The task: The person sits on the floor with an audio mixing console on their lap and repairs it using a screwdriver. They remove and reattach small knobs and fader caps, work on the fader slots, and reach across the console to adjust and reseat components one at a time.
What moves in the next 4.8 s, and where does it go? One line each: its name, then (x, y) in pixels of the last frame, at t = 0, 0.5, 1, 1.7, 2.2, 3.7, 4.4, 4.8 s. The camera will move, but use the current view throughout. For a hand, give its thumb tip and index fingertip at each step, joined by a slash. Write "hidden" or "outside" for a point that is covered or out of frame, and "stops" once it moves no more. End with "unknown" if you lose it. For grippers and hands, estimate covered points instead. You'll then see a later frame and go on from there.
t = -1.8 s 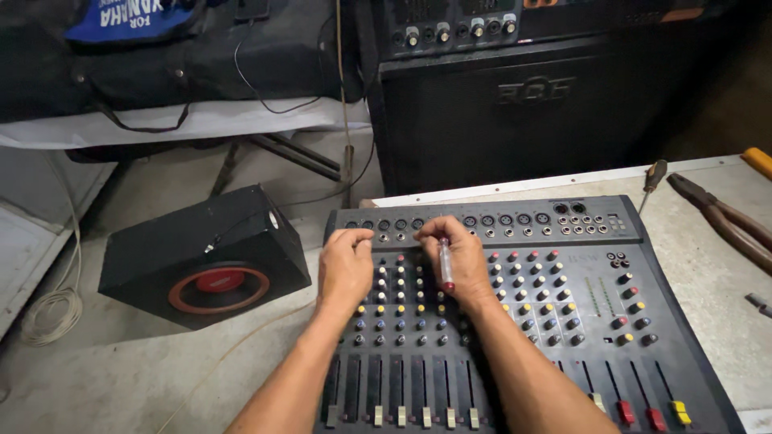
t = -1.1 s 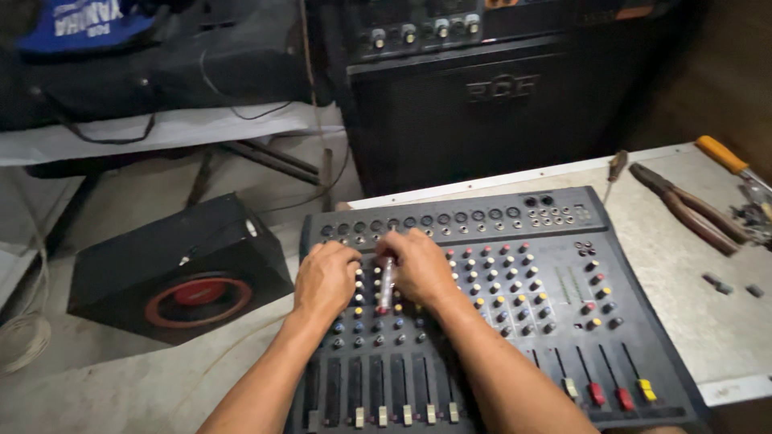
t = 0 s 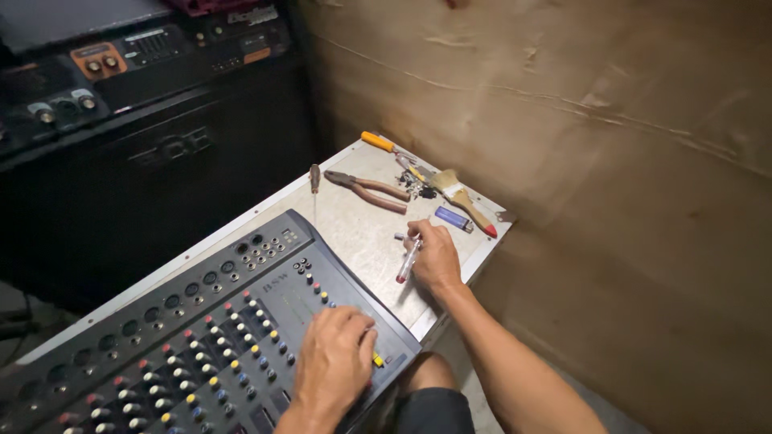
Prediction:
clear screwdriver with red cap: (410, 258) (396, 266) (311, 409) (386, 356) (363, 410) (336, 421) (336, 423) (319, 432)
small gray knob with red cap: hidden hidden hidden (272, 398) (277, 399) (241, 427) stops
left hand: (372, 334)/(370, 325) (362, 341)/(360, 333) (294, 363)/(297, 354) (255, 404)/(266, 398) (274, 400)/(272, 394) (224, 429)/(231, 415) stops
right hand: (406, 238)/(408, 225) (405, 250)/(405, 245) (316, 374)/(314, 368) (323, 366)/(316, 367) (319, 409)/(306, 400) (298, 429)/(292, 418) (298, 429)/(291, 420) outside/(276, 429)

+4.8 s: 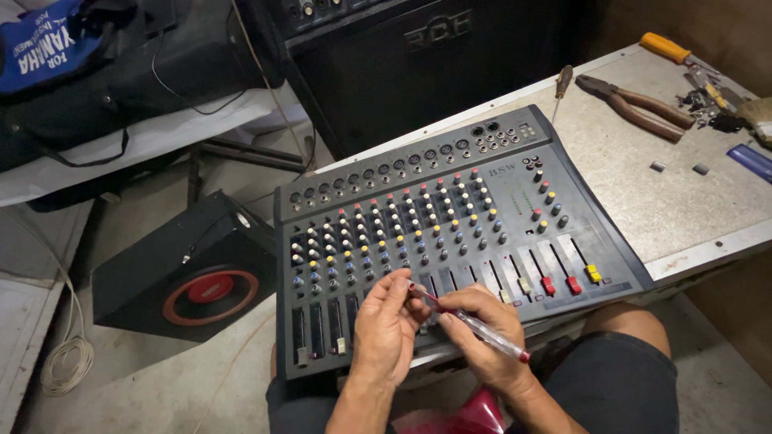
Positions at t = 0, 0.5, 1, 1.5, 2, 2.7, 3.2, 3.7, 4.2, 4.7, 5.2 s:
clear screwdriver with red cap: (478, 327) (474, 325) (504, 313) (486, 318) (484, 319) (505, 310) (507, 308) (499, 315) (488, 319) (483, 321) (501, 315)
left hand: (397, 282)/(405, 275) (409, 286)/(415, 276) (400, 284)/(408, 274) (403, 285)/(412, 278) (406, 285)/(415, 279) (410, 284)/(423, 280) (404, 284)/(411, 275) (406, 286)/(410, 276) (407, 287)/(411, 276) (412, 288)/(416, 281) (405, 285)/(410, 280)
right hand: (445, 319)/(443, 304) (440, 314)/(440, 298) (473, 297)/(465, 293) (452, 306)/(448, 298) (449, 306)/(446, 299) (468, 293)/(458, 298) (474, 291)/(465, 291) (462, 302)/(462, 289) (452, 310)/(451, 300) (448, 310)/(447, 299) (463, 306)/(460, 301)

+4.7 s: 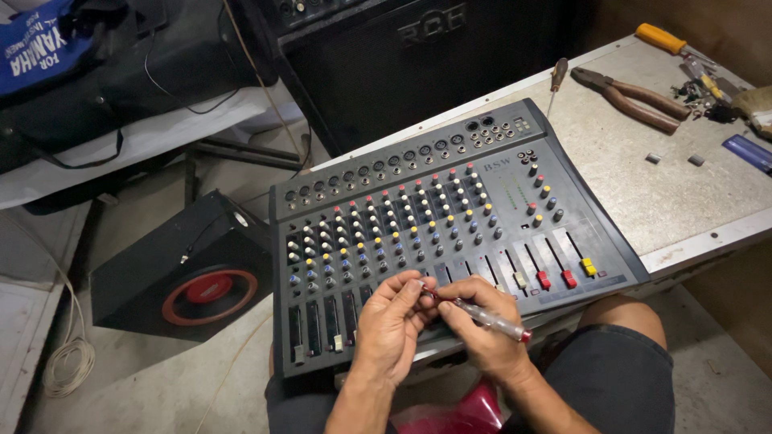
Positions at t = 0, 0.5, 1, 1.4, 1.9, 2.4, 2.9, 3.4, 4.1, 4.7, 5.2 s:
clear screwdriver with red cap: (481, 316) (499, 309) (491, 309) (488, 308) (512, 298) (507, 303) (503, 307) (494, 314) (485, 319) (494, 315) (490, 320)
right hand: (446, 306)/(445, 294) (461, 301)/(458, 296) (453, 302)/(451, 293) (453, 301)/(451, 297) (476, 288)/(471, 287) (472, 287)/(466, 281) (465, 294)/(461, 285) (458, 304)/(452, 295) (448, 303)/(447, 294) (458, 299)/(454, 290) (451, 306)/(448, 299)

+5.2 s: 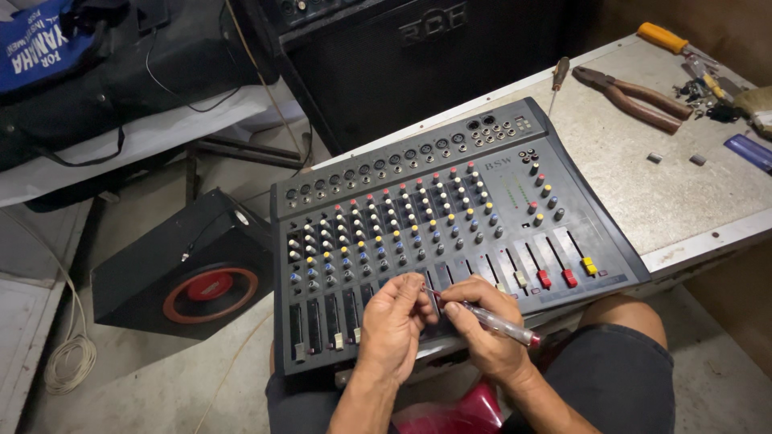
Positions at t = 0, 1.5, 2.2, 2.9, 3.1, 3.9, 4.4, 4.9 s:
clear screwdriver with red cap: (490, 319) (474, 315) (481, 355) (443, 419) outside outside outside (444, 433)
small gray knob with red cap: (423, 286) (416, 294) (390, 345) hidden hidden hidden (364, 390) (362, 384)
left hand: (412, 280)/(422, 282) (407, 296)/(413, 288) (377, 358)/(381, 344) (363, 360)/(379, 336) (357, 368)/(376, 342) (352, 377)/(354, 359) (343, 377)/(351, 365) (347, 376)/(355, 358)
right hand: (451, 305)/(448, 298) (434, 304)/(435, 291) (419, 359)/(425, 329) (378, 397)/(382, 390) (374, 411)/(372, 403) (356, 421)/(363, 424) (371, 408)/(378, 397) (371, 405)/(379, 397)

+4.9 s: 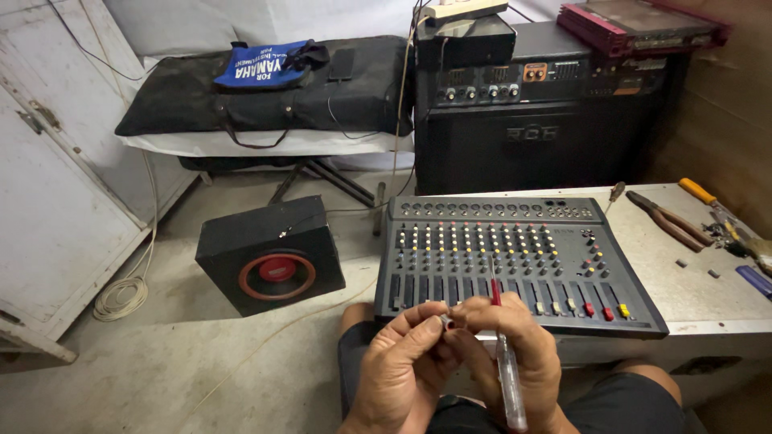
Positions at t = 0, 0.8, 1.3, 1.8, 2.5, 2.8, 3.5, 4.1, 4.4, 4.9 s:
clear screwdriver with red cap: (505, 357) (503, 352) (498, 354) (494, 356) (495, 316) (474, 342) (467, 346) (444, 299) (449, 305) (443, 310)
small gray knob with red cap: (446, 322) (447, 313) (444, 314) (441, 315) (448, 318) (426, 325) (429, 329) (395, 278) (381, 271) (389, 264)
left hand: (430, 321)/(439, 311) (433, 321)/(433, 304) (430, 319)/(430, 306) (430, 319)/(432, 307) (440, 330)/(441, 319) (417, 332)/(419, 324) (418, 333)/(423, 329) (389, 277)/(392, 278) (377, 269)/(374, 268) (382, 263)/(382, 262)
right hand: (452, 335)/(470, 317) (454, 324)/(468, 309) (448, 332)/(463, 311) (448, 329)/(461, 315) (463, 318)/(459, 307) (434, 334)/(444, 323) (437, 337)/(443, 324) (420, 285)/(424, 282) (427, 289)/(431, 287) (422, 293)/(427, 291)

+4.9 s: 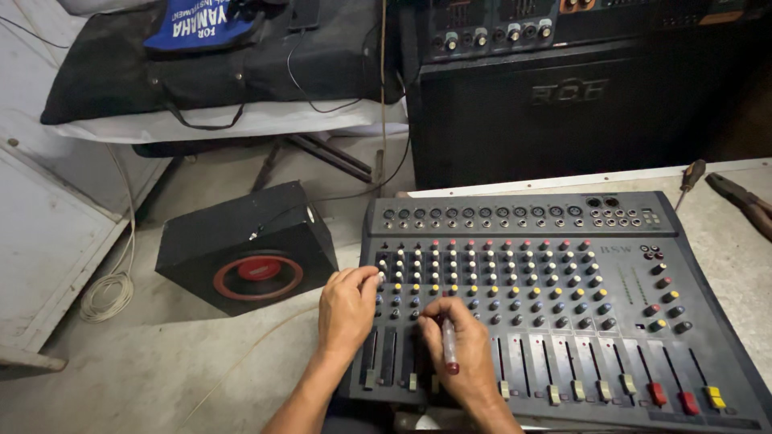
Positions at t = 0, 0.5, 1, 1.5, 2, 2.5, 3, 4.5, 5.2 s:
clear screwdriver with red cap: (449, 341) (443, 340) (436, 342) (436, 343) (435, 342) (436, 343) (462, 258) (472, 252) (469, 253)
left hand: (373, 277)/(373, 272) (390, 237)/(389, 234) (415, 232)/(416, 229) (416, 239)/(411, 238) (414, 236)/(415, 233) (412, 238)/(413, 237) (420, 238)/(420, 236) (433, 227)/(434, 228) (431, 230)/(431, 231)
right hand: (422, 319)/(428, 315) (421, 318)/(427, 315) (416, 321)/(423, 316) (414, 321)/(421, 317) (414, 321)/(421, 316) (416, 321)/(423, 316) (451, 247)/(456, 234) (457, 234)/(455, 222) (453, 235)/(453, 222)

